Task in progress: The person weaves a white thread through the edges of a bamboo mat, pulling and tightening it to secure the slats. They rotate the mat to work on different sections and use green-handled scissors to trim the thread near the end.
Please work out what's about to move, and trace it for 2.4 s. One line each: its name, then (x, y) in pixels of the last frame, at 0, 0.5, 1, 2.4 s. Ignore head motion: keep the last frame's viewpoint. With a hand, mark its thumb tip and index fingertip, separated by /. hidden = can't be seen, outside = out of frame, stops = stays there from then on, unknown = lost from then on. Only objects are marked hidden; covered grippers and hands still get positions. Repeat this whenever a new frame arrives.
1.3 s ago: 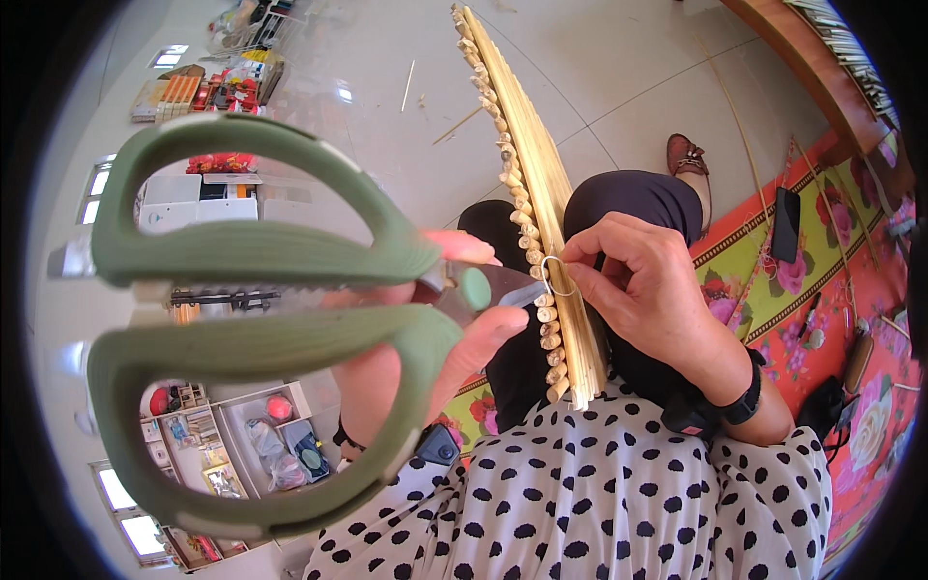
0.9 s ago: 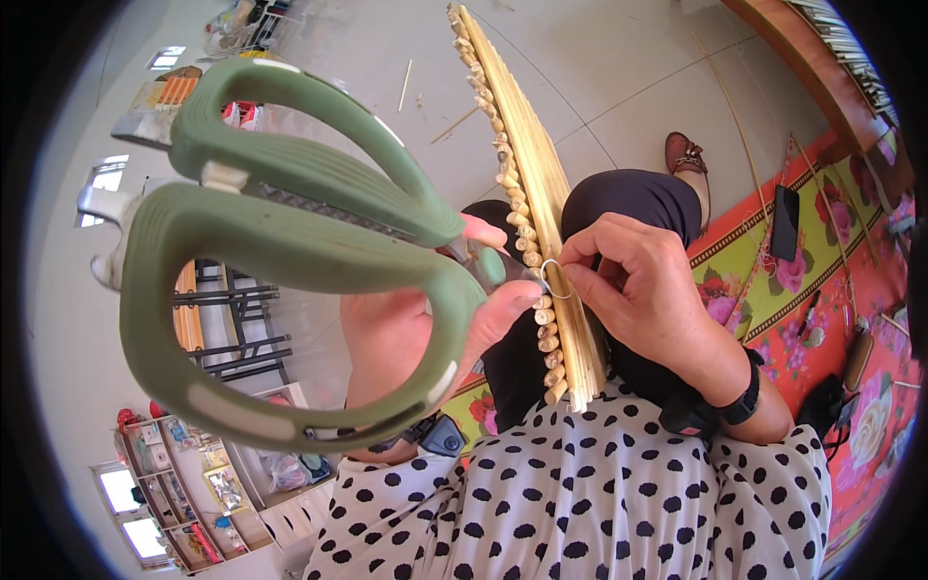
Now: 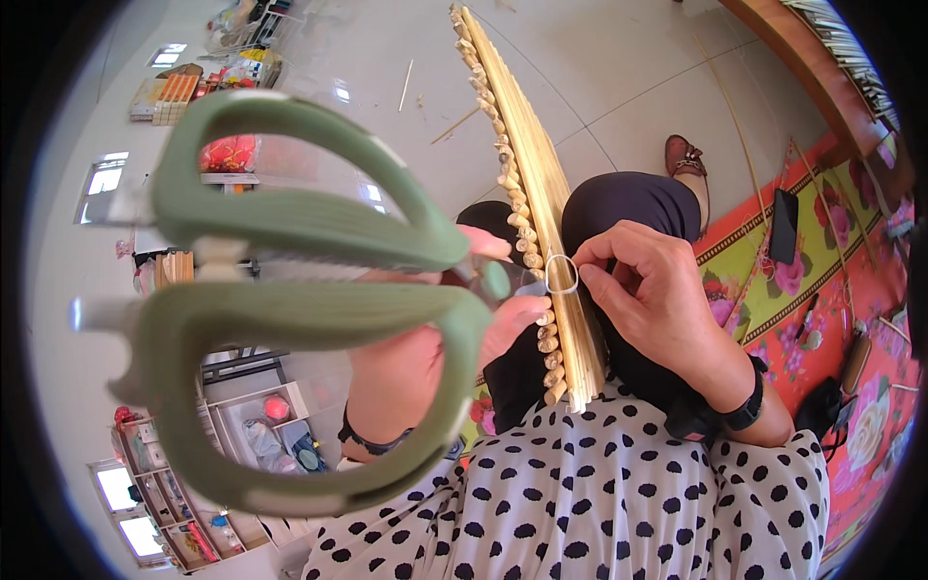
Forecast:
green-handled scissors: (377, 275) (365, 282) (403, 257) (383, 304)
white thread: (563, 260) (565, 256) (566, 254) (540, 243)
left hand: (540, 305)/(488, 240) (526, 305)/(470, 238) (553, 301)/(515, 240) (554, 324)/(503, 248)
right hand: (591, 269)/(591, 263) (593, 274)/(593, 267) (584, 279)/(589, 281) (552, 246)/(560, 247)

